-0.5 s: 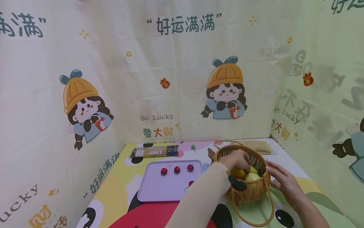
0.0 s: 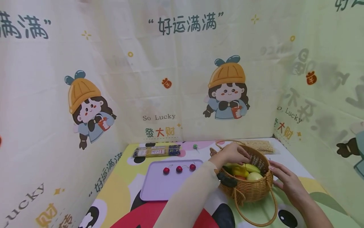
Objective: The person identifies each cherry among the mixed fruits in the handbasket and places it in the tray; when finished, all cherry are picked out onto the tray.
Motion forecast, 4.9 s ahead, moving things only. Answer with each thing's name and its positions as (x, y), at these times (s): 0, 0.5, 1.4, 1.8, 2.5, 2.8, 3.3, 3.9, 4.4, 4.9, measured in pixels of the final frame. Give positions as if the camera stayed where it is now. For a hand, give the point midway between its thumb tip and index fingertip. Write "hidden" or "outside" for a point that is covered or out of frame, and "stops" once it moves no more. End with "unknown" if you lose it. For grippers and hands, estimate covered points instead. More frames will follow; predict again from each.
red cherry: hidden hidden (209, 150) (196, 158) (181, 177) (178, 183) stops
left hand: (251, 162) (249, 155) (211, 150) (197, 158) (182, 178) (180, 184) (179, 187) (184, 176) (208, 166) (234, 164)

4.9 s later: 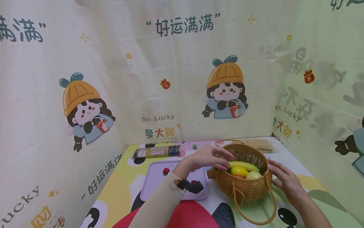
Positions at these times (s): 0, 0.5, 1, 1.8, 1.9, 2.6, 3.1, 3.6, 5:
red cherry: hidden hidden hidden hidden hidden (257, 176) (243, 160) (225, 151) hidden
left hand: (232, 163) (250, 164) (262, 171) (265, 180) (264, 180) (259, 177) (246, 162) (226, 152) unknown

